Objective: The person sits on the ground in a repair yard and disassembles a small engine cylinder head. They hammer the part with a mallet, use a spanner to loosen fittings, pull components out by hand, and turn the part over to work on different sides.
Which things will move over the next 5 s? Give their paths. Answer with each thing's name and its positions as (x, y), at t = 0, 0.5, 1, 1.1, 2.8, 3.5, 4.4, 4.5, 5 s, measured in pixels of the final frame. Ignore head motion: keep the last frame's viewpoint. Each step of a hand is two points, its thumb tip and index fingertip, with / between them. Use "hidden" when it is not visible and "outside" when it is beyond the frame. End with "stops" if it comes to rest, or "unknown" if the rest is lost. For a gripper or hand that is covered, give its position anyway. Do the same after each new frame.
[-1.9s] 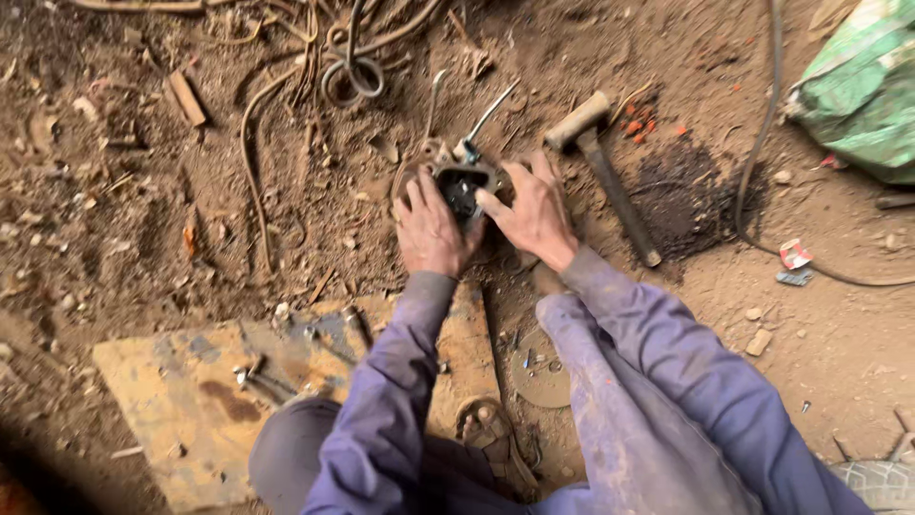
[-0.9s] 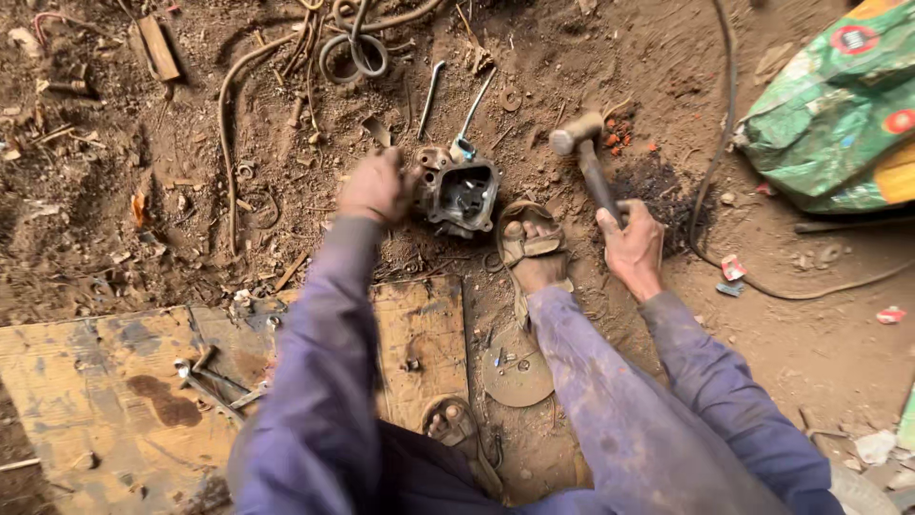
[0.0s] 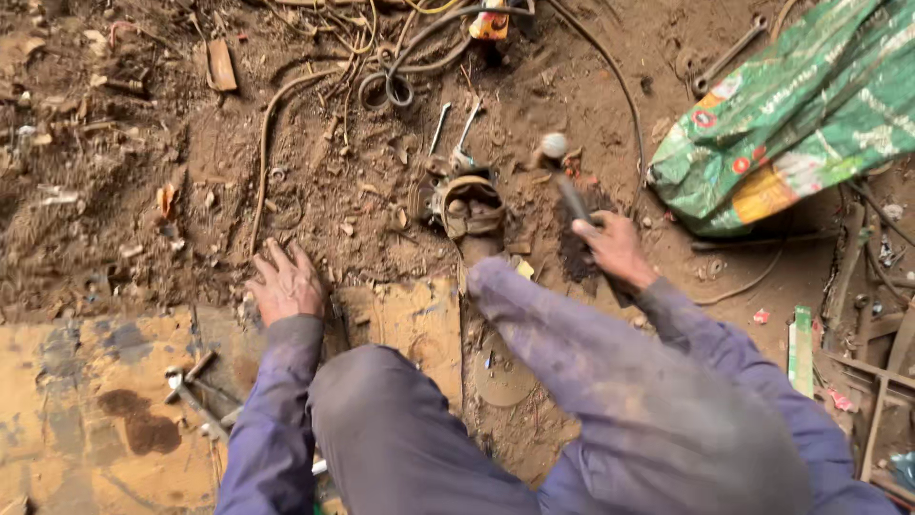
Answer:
metal mallet with dark handle: (570, 193) (626, 152) (708, 90) (765, 90) hidden (753, 8) (561, 202) (550, 213) (551, 165)
left hand: (304, 253)/(288, 218) (304, 276)/(292, 243) (301, 254)/(287, 212) (298, 258)/(288, 216) (300, 258)/(284, 223) (303, 265)/(285, 218) (302, 234)/(277, 216) (308, 234)/(281, 220) (391, 195)/(386, 188)
right hand: (570, 221)/(574, 231) (712, 70)/(710, 93) outside/(691, 24) outside/(737, 24) outside/(689, 16) (635, 35)/(627, 40) unknown

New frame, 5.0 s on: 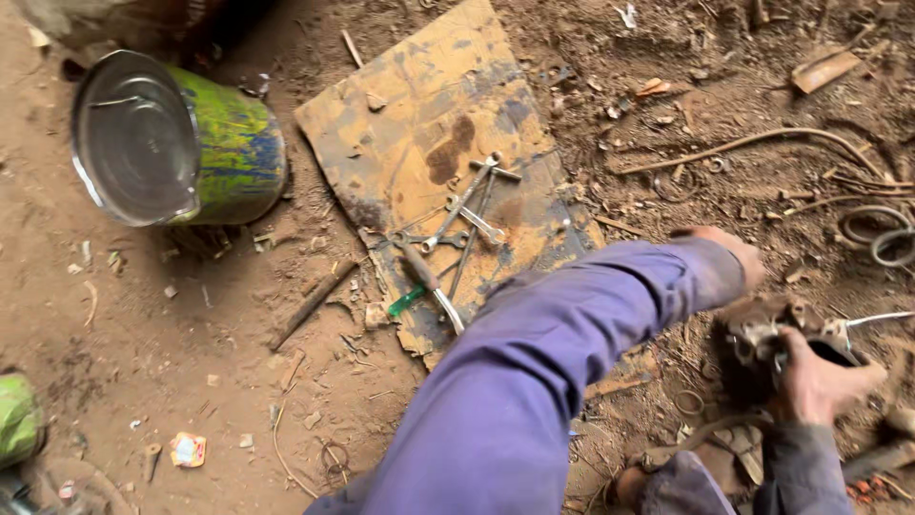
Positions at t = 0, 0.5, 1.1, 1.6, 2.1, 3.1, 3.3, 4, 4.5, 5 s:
small engine cylinder head: (789, 351) (764, 437) (710, 428) (726, 384) (731, 383) (759, 394) (760, 398) (735, 381) (708, 344) (710, 342)
metal mallet with dark handle: (879, 458) (879, 458) (879, 458) (879, 458) (879, 458) outside outside outside outside outside
left hand: (746, 289)/(744, 280) (752, 363)/(774, 363) (706, 354)/(701, 342) (724, 334)/(763, 323) (707, 392)/(761, 325) (754, 367)/(768, 356) (758, 374)/(773, 359) (751, 363)/(779, 358) (737, 331)/(707, 287) (752, 324)/(729, 306)
right hand: (781, 307)/(887, 332) (766, 468)/(785, 384) (712, 431)/(758, 395) (710, 386)/(775, 372) (718, 383)/(779, 388) outside outside outside outside outside

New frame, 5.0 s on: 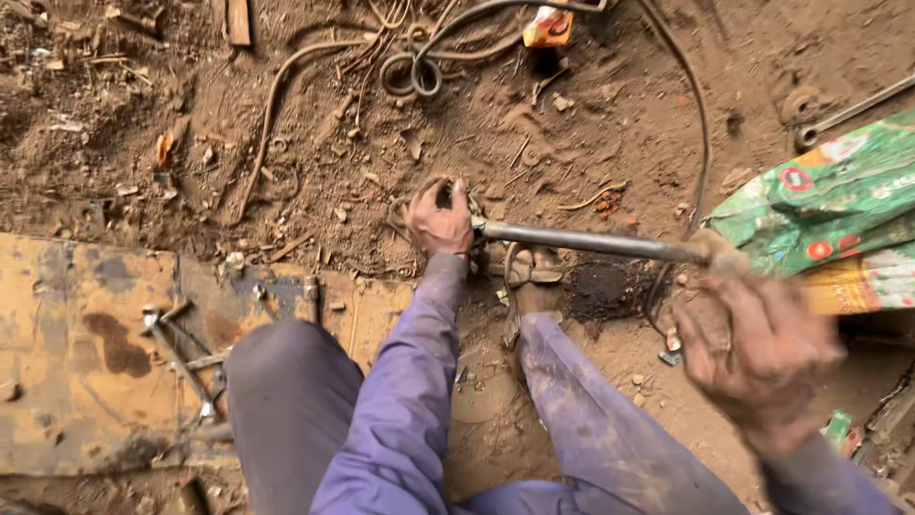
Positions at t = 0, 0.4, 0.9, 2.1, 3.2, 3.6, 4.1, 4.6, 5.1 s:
small engine cylinder head: (457, 222) (441, 229) (421, 210) (431, 214) (435, 184) (442, 189) (440, 193) (444, 181) (424, 189)
metal mallet with dark handle: (629, 248) (572, 307) (466, 319) (509, 235) (543, 240) (522, 227) (507, 226) (564, 220) (572, 222)
left hand: (458, 184)/(440, 186) (448, 182)/(437, 174) (439, 198)/(403, 162) (430, 199)/(409, 155) (423, 199)/(401, 140) (424, 174)/(405, 133) (432, 168)/(410, 125) (441, 179)/(407, 113) (434, 173)/(414, 106)
right hand: (653, 296)/(676, 269) (634, 358)/(613, 318) (476, 331)/(475, 307) (485, 283)/(508, 208) (535, 273)/(538, 251) (515, 251)/(526, 225) (503, 246)/(521, 225) (538, 250)/(551, 234) (553, 225)/(574, 214)

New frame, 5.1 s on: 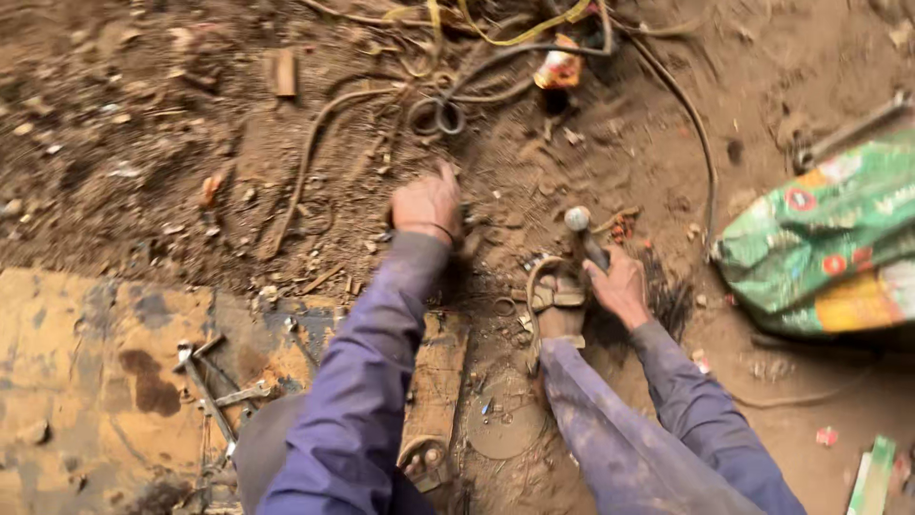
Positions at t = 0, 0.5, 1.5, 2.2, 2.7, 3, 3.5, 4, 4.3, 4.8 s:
small engine cylinder head: (446, 222) (432, 203) (434, 199) (432, 202) (427, 210) (466, 229) (444, 237) (432, 241) (448, 242) (485, 223)
metal mallet with dark handle: (589, 246) (572, 238) (566, 178) (510, 170) (601, 157) stops
thin bent silver spanner rod: (470, 152) (470, 152) (470, 152) (470, 152) (470, 152) (470, 152) (453, 191) (428, 202) (425, 200) (448, 208)
left hand: (455, 207)/(435, 146) (446, 219)/(384, 159) (433, 194)/(388, 158) (441, 208)/(394, 162) (453, 206)/(386, 175) (482, 244)/(461, 229) (428, 195)/(437, 172) (412, 189)/(406, 192) (413, 191)/(414, 185) (431, 186)/(419, 214)
right hand: (572, 250)/(590, 239) (563, 250)/(572, 241) (513, 183)/(522, 164) (506, 171)/(514, 176) (496, 210)/(524, 163) (448, 261)/(450, 216) (451, 271)/(465, 203) (430, 269)/(456, 210) (438, 274)/(470, 206) (452, 259)/(517, 170)

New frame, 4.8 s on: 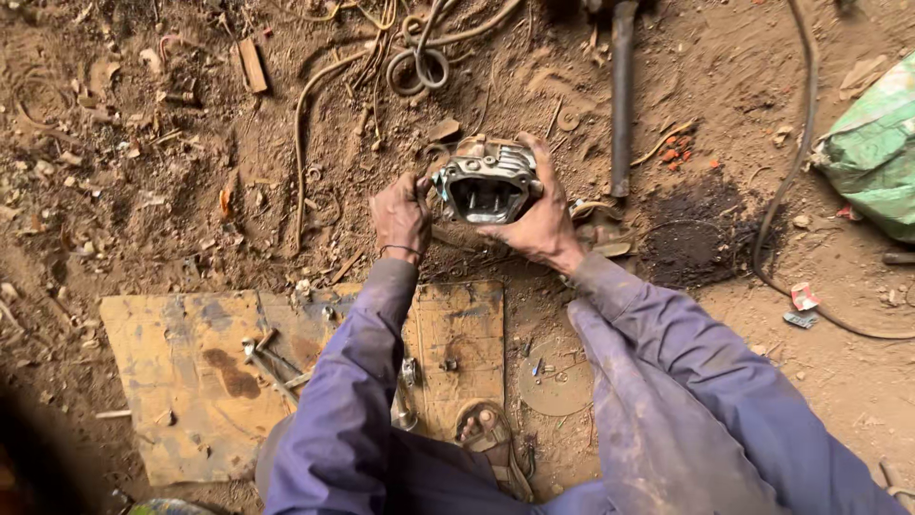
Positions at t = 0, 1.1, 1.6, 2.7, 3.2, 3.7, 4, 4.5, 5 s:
small engine cylinder head: (486, 183) (520, 240) (527, 255) (526, 243) (560, 274) (577, 185) (554, 175) (547, 250) (547, 252)
thin bent silver spanner rod: (426, 183) (457, 259) (466, 251) (445, 242) (482, 283) (484, 197) (470, 200) hidden hidden
left hand: (428, 151)/(422, 184) (463, 283)/(472, 259) (482, 236)/(461, 250) (419, 220)/(418, 189) (487, 295)/(473, 273) (477, 200)/(460, 216) (444, 239)/(438, 219) (513, 351)/(523, 328) (518, 280)/(521, 278)
right hand: (457, 231)/(514, 111) (540, 249)/(510, 213) (552, 262)/(528, 242) (546, 252)/(530, 200) (617, 251)/(556, 235) (600, 208)/(604, 138) (575, 184)/(573, 157) (563, 217)/(557, 219) (572, 239)/(558, 238)

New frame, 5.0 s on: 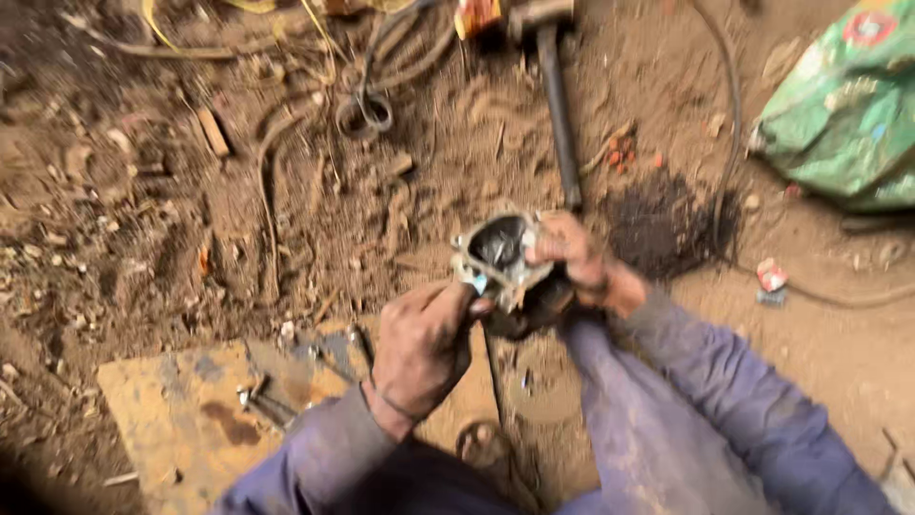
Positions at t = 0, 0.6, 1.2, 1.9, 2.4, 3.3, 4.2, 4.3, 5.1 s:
small engine cylinder head: (508, 267) (496, 260) (492, 240) (496, 262) (496, 253) (518, 251) (509, 238) (504, 245) (507, 250)
thin bent silver spanner rod: hidden (423, 303) (430, 276) (452, 317) (412, 296) (429, 294) (447, 306) (447, 305) (428, 278)
left hand: (468, 301)/(470, 299) (410, 301)/(411, 276) (428, 283)/(429, 290) (437, 345)/(440, 324) (378, 286)/(386, 306) (392, 270)/(398, 276) (438, 340)/(430, 346) (450, 342)/(434, 347) (403, 252)/(397, 266)
right hand: (528, 252)/(517, 252) (525, 254)/(510, 248) (522, 237)/(521, 208) (525, 250)/(522, 248) (524, 244)/(522, 231) (546, 249)/(528, 222) (529, 227)/(524, 222) (519, 231)/(522, 235) (531, 246)/(521, 229)

